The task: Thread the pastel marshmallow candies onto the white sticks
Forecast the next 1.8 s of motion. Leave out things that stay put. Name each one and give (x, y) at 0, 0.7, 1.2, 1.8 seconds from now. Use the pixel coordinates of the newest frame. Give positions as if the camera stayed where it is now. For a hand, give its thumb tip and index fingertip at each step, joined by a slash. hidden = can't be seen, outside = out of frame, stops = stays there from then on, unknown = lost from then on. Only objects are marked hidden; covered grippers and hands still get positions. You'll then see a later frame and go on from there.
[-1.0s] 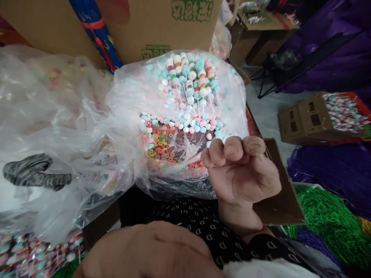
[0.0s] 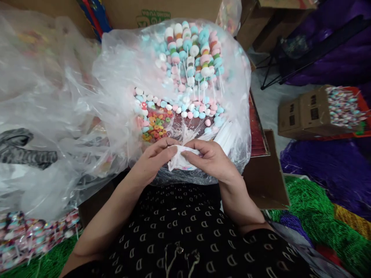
white paper tissue: (182, 158) (183, 172) (183, 164) (179, 152)
left hand: (178, 147)/(178, 151) (186, 163)/(173, 168) (178, 150)/(173, 156) (176, 151)/(175, 147)
right hand: (181, 152)/(182, 156) (179, 157)/(191, 168) (186, 142)/(185, 155) (186, 149)/(185, 149)

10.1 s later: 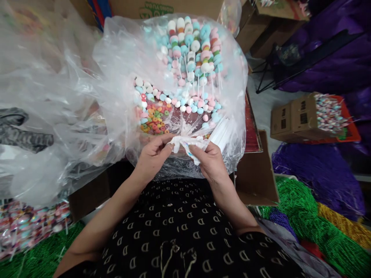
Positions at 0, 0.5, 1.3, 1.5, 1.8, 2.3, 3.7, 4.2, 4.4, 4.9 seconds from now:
white paper tissue: (187, 146) (189, 165) (173, 188) (168, 185) (162, 188) (153, 196) (173, 159) hidden hidden hidden
left hand: (174, 145)/(176, 136) (173, 157)/(181, 155) (169, 188)/(174, 186) (162, 187)/(165, 184) (154, 190)/(154, 189) (135, 176)/(128, 165) (156, 127)/(162, 128) (165, 136)/(169, 139) (162, 162)/(165, 165) (117, 186)/(124, 188)
right hand: (187, 145)/(187, 143) (186, 168)/(183, 164) (164, 187)/(170, 179) (158, 195)/(165, 178) (151, 197)/(156, 181) (149, 202)/(152, 199) (166, 157)/(168, 154) unknown

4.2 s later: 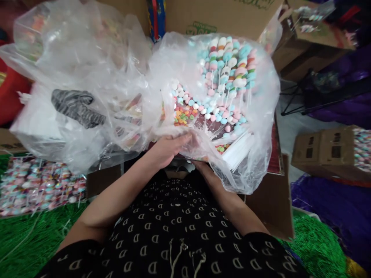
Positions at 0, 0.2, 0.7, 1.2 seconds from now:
left hand: (194, 134)/(195, 138) (184, 159)/(183, 162) (142, 171)/(145, 174) (174, 163)/(177, 163)

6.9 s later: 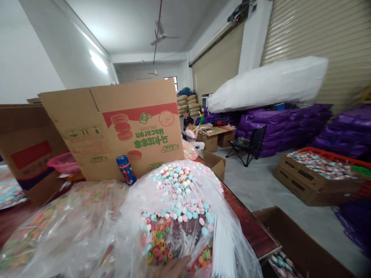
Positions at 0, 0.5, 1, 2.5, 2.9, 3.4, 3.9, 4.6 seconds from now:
thin white stick: hidden hidden hidden (204, 227) (192, 233) (193, 234) (191, 217) (185, 221)
pale blue marshmallow: hidden hidden hidden hidden hidden hidden (164, 228) (171, 241)

